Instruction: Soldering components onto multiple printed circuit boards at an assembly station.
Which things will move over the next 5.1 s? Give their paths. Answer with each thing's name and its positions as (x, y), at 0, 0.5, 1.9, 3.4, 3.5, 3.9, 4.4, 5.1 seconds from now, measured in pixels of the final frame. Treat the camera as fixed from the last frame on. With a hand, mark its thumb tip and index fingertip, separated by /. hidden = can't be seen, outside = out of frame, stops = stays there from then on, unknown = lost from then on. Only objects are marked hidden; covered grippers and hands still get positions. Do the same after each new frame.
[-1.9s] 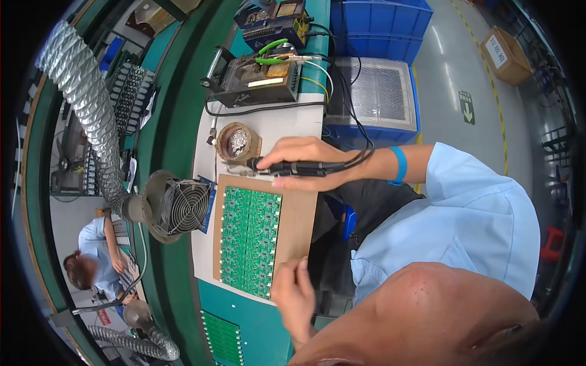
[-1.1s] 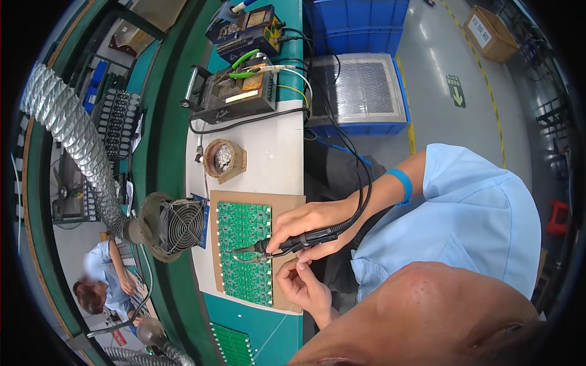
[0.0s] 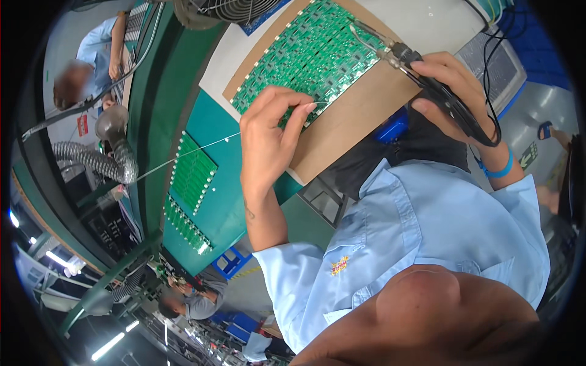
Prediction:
black soldering iron: (428, 84) (416, 141) (408, 139) (405, 140) (404, 141) (396, 145) (393, 144) (391, 147)
thin solder wire: (197, 149) (181, 101) (177, 125) (183, 158) (183, 154) (184, 141) stops
left hand: (306, 107)/(306, 103) (309, 97)/(310, 95) (317, 97)/(317, 93) (299, 104)/(301, 100) (300, 104)/(303, 100) (305, 106)/(310, 99) (306, 107)/(311, 100) (312, 107)/(313, 105)
right hand: (418, 100)/(410, 69) (410, 148)/(401, 127) (400, 143)/(387, 124) (398, 146)/(385, 125) (396, 148)/(383, 127) (390, 151)/(374, 132) (384, 150)/(368, 131) (388, 155)/(373, 136)

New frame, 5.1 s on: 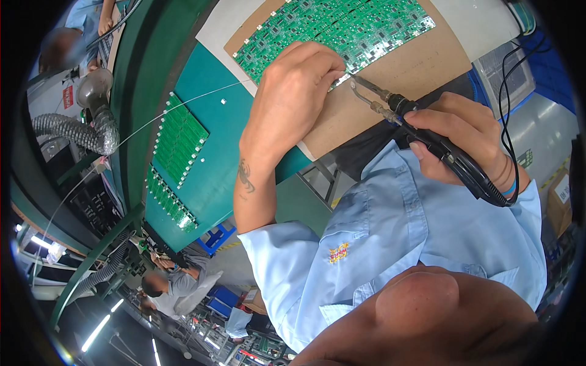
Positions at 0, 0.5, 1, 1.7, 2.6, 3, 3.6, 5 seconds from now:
black soldering iron: (427, 135) (450, 114) (488, 9) (449, 48) (473, 40) (434, 93) (451, 77) (441, 123)
thin solder wire: (174, 108) (167, 113) (146, 137) (175, 204) (180, 213) (171, 182) (170, 181) (171, 100)
brown cardboard sheet: (381, 82) (381, 82) (381, 82) (380, 85) (383, 86) (396, 77) stops
left hand: (335, 76)/(336, 73) (328, 74)/(335, 68) (329, 76)/(336, 70) (275, 101)/(273, 99) (299, 112)/(296, 109) (378, 120)/(378, 112) (313, 104)/(313, 99) (332, 63)/(326, 66)
right hand: (419, 143)/(410, 119) (441, 119)/(437, 90) (468, 1)/outside (436, 80)/(440, 42) (453, 87)/(465, 47) (402, 126)/(416, 93) (428, 103)/(428, 68) (426, 127)/(424, 104)

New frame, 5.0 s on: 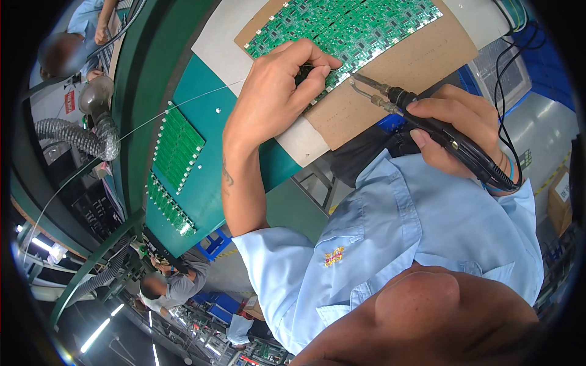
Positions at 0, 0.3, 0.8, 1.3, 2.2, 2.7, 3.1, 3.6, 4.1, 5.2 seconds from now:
black soldering iron: (432, 126) (431, 125) (428, 128) (428, 131) (499, 27) (428, 138) (416, 138) (413, 137) hidden (440, 90)
thin solder wire: (169, 109) (170, 116) (171, 106) (172, 127) (166, 149) (165, 132) (168, 138) (169, 137) (169, 133) (174, 152)
left hand: (324, 71)/(318, 74) (324, 71)/(319, 74) (326, 71)/(326, 70) (329, 71)/(329, 69) (310, 79)/(308, 77) (311, 84)/(313, 83) (312, 84)/(313, 83) (317, 85)/(318, 83) (319, 86)/(322, 82) (292, 81)/(294, 77)
right hand: (417, 131)/(413, 109) (414, 130)/(410, 108) (411, 132)/(406, 109) (415, 136)/(410, 112) (468, 5)/outside (413, 143)/(407, 119) (403, 141)/(395, 119) (400, 142)/(391, 120) unknown

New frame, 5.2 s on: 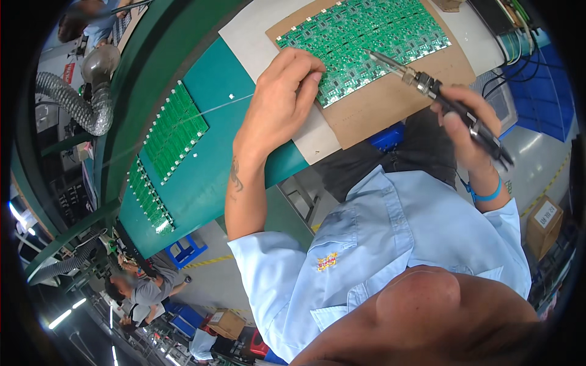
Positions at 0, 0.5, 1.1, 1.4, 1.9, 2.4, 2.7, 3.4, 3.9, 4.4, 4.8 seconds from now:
black soldering iron: (445, 101) (453, 75) (422, 142) (413, 146) (407, 145) (405, 146) (403, 148) (405, 151) (478, 70) (504, 39) (445, 4)
thin solder wire: (183, 121) (176, 111) (194, 106) (199, 101) (202, 97) (205, 93) (207, 91) (200, 85) (193, 80) (157, 133) (160, 269)
left hand: (318, 77)/(321, 73) (315, 81)/(319, 76) (318, 94)/(322, 91) (321, 99)/(323, 97) unknown
right hand: (442, 117)/(439, 87) (476, 78)/(452, 55) (414, 160)/(410, 126) (404, 156)/(401, 129) (401, 154)/(394, 126) (399, 155)/(391, 126) (399, 157)/(390, 129) (400, 164)/(394, 133) (460, 83)/(459, 53) (485, 32)/(483, 16) (493, 11)/outside

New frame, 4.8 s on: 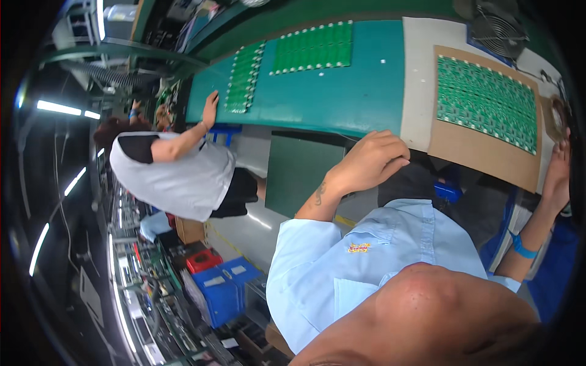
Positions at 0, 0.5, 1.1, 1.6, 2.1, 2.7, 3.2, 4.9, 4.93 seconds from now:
black soldering iron: (560, 124) (564, 142) stops
green circuit board panel: (487, 102) (487, 102) (487, 102) (487, 102) (486, 106) (483, 100) (467, 101) stops
thin solder wire: (288, 87) (258, 78) (286, 60) stops
left hand: (402, 161)/(404, 160) (382, 153)/(384, 153) (380, 154)/(382, 145) (423, 116)/(425, 91) (426, 94)/(428, 74) (425, 99)/(422, 73) (376, 83)/(360, 60) (341, 79)/(331, 66) (343, 81)/(333, 68)

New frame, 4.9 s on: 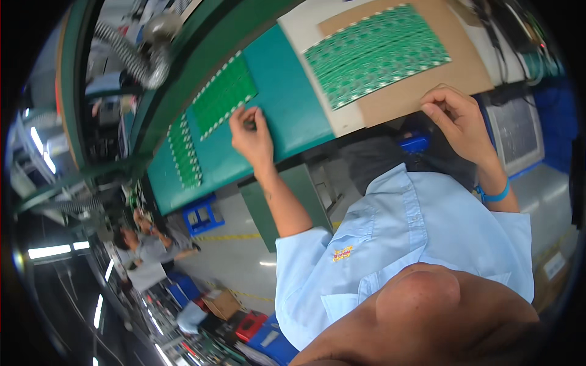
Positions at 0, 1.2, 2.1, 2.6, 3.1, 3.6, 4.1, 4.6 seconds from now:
green circuit board panel: (375, 55) (385, 51) (380, 53) (378, 53) (377, 54) (378, 46) (371, 36) (371, 60)
left hand: (262, 110)/(248, 105) (358, 106)/(349, 78) (332, 103)/(312, 85) (329, 103)/(314, 86) (331, 106)/(317, 87) (325, 107)/(308, 85) (311, 97)/(286, 74) (315, 104)/(308, 98)
right hand: (420, 107)/(421, 106) (444, 128)/(446, 124) (444, 56)/(446, 55) (443, 57)/(445, 53) (447, 60)/(447, 55) (447, 59)/(448, 57) (452, 52)/(450, 50) (467, 53)/(466, 47)

